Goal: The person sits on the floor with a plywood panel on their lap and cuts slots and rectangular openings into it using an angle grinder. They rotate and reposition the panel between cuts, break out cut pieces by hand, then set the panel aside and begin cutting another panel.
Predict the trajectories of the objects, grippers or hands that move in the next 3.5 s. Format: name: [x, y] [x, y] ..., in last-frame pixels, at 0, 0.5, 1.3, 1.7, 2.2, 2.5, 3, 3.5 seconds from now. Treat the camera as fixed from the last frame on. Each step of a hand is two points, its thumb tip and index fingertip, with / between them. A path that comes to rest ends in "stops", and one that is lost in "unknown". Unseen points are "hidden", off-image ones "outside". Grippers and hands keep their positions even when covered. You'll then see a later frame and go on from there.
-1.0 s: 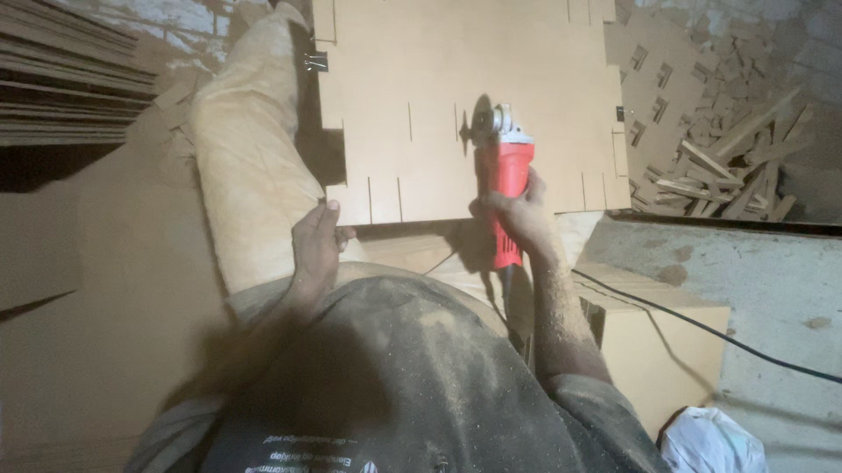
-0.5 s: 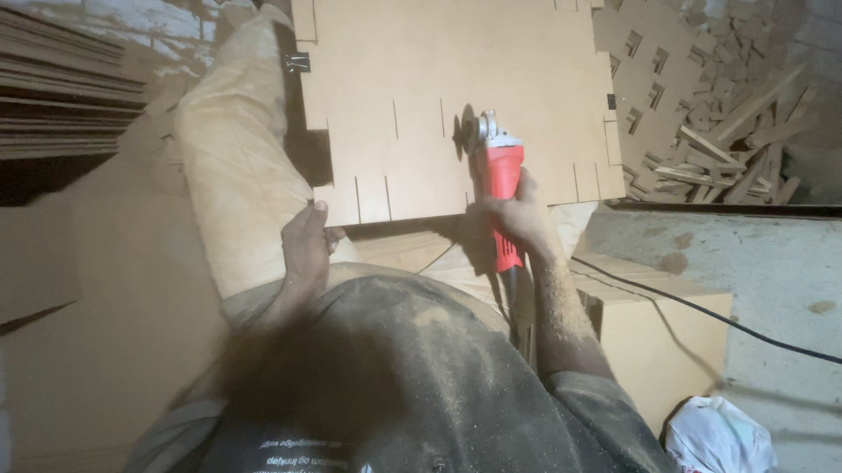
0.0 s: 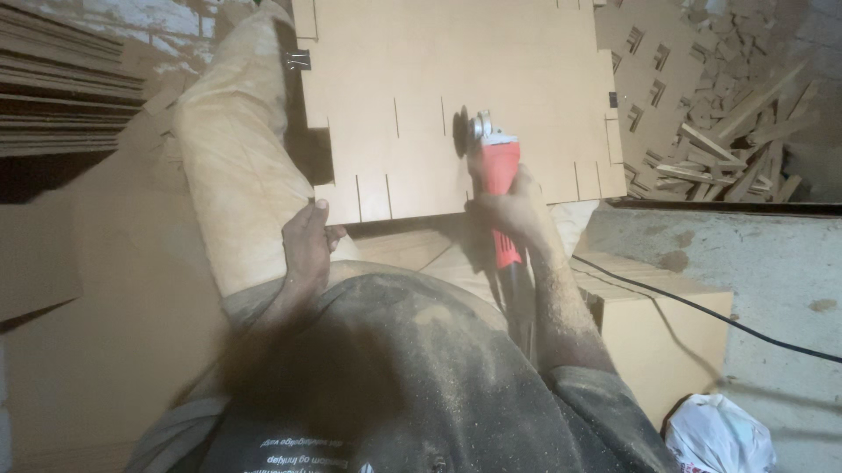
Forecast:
slotted plywood panel stack with binder clips: [459, 93] [436, 86] [443, 89] [443, 89] [446, 84] [445, 86] [447, 85] [411, 83]
red corded angle grinder: [499, 184] [527, 187] [522, 184] [520, 187] [541, 165] [540, 165] [537, 166] [560, 179]
left hand: [319, 202]/[339, 215] [284, 187]/[303, 198] [284, 189]/[302, 201] [284, 189]/[301, 201] [286, 188]/[303, 199] [287, 187]/[304, 201] [288, 187]/[304, 198] [232, 180]/[240, 203]
right hand: [476, 203]/[490, 175] [507, 204]/[519, 177] [496, 199]/[514, 171] [499, 204]/[515, 176] [522, 178]/[530, 154] [515, 181]/[534, 150] [515, 184]/[530, 156] [537, 197]/[555, 161]

